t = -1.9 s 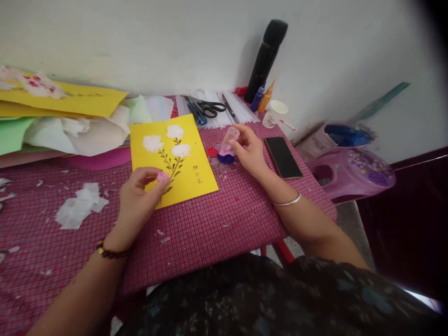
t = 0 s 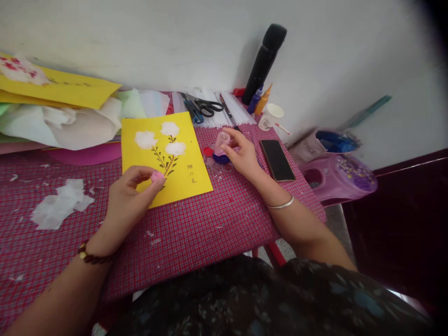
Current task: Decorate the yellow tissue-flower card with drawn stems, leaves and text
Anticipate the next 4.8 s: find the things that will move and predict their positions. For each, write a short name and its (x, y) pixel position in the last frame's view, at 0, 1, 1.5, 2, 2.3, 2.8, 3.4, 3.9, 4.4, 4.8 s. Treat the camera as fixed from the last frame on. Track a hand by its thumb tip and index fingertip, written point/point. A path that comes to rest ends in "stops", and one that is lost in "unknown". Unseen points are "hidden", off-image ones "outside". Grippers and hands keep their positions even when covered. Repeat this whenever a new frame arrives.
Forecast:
small pink bottle cap: (157, 177) (158, 178) (158, 178) (158, 178) (159, 179) (161, 179) (161, 178) (167, 183) stops
right hand: (222, 147)/(220, 130) (229, 136)/(233, 121) (232, 136)/(232, 127) (226, 143)/(227, 127) (225, 144)/(225, 127) (224, 145)/(222, 129) (224, 146)/(223, 129) (224, 146)/(223, 129) (224, 146)/(223, 129) (225, 143)/(226, 127)

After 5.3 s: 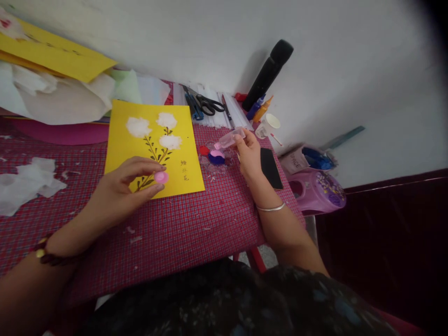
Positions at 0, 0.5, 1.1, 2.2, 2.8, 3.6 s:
right hand: (236, 135)/(235, 129) (242, 132)/(237, 132) (235, 135)/(237, 131) (239, 134)/(239, 135) (243, 132)/(241, 138) (232, 136)/(235, 128)

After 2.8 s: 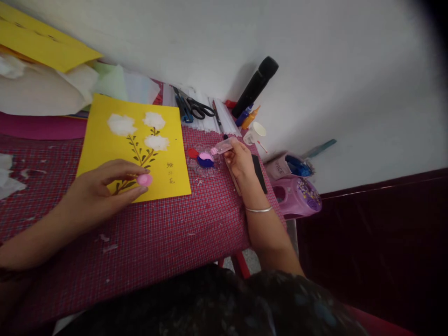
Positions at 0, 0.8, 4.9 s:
right hand: (231, 138)/(230, 144) (221, 141)/(224, 134) unknown

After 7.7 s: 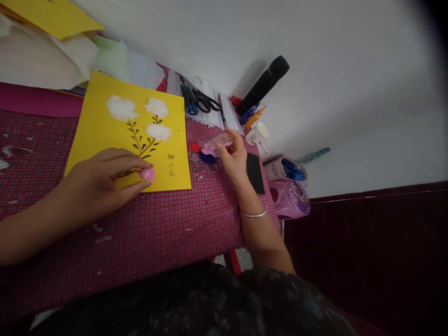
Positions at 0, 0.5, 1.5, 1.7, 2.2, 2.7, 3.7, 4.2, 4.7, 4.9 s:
right hand: (217, 143)/(224, 127) (219, 143)/(226, 127) (222, 141)/(228, 128) stops

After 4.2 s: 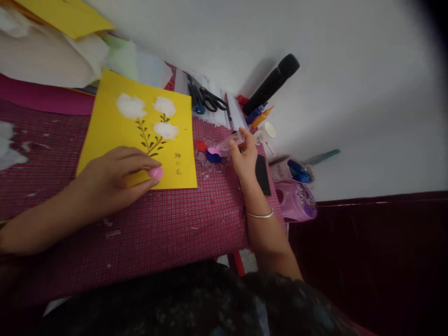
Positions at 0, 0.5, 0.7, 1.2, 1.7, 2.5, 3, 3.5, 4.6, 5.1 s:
translucent pink paint bottle: (230, 143) (230, 143) (230, 142) (231, 140) (231, 140) (235, 143) (248, 129) (236, 138) (237, 140) (234, 145)
small pink bottle cap: (155, 173) (154, 171) (155, 171) (155, 171) (155, 171) (156, 173) (151, 166) (150, 169) (147, 162) (144, 159)
left hand: (159, 174)/(161, 169) (157, 172)/(159, 168) (158, 173)/(157, 169) (157, 173)/(157, 167) (157, 174)/(156, 167) (159, 174)/(160, 171) (150, 168)/(152, 162) (146, 172)/(154, 163) (145, 163)/(148, 158) (147, 158)/(144, 155)
right hand: (231, 141)/(238, 128) (231, 141)/(238, 129) (231, 140)/(237, 128) (231, 140)/(238, 128) (231, 139)/(238, 128) (245, 135)/(240, 134) (259, 124)/(254, 121) (243, 131)/(243, 129) (245, 134)/(246, 132) (242, 140)/(244, 138)

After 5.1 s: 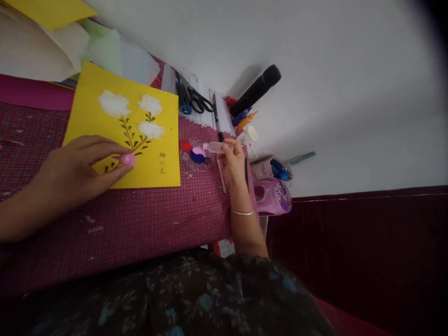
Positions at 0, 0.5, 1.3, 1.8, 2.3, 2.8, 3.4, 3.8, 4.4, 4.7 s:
translucent pink paint bottle: (217, 147) (221, 144) (226, 145) (216, 141) (215, 144) (215, 145) (216, 145) stops
small pink bottle cap: (128, 160) (110, 148) (140, 173) (167, 162) (167, 167) (169, 174) (165, 164) stops
left hand: (131, 159)/(128, 155) (114, 148)/(109, 139) (140, 170)/(138, 170) (174, 166)/(168, 165) (173, 172)/(168, 170) (172, 177)/(168, 175) (169, 168)/(163, 165) stops
right hand: (224, 144)/(226, 142) (230, 141)/(230, 140) (235, 135)/(214, 140) (220, 141)/(225, 135) (217, 145)/(222, 134) (217, 146)/(222, 134) (217, 147)/(221, 136) (221, 144)/(226, 134) (219, 146)/(222, 136) (222, 144)/(226, 135)

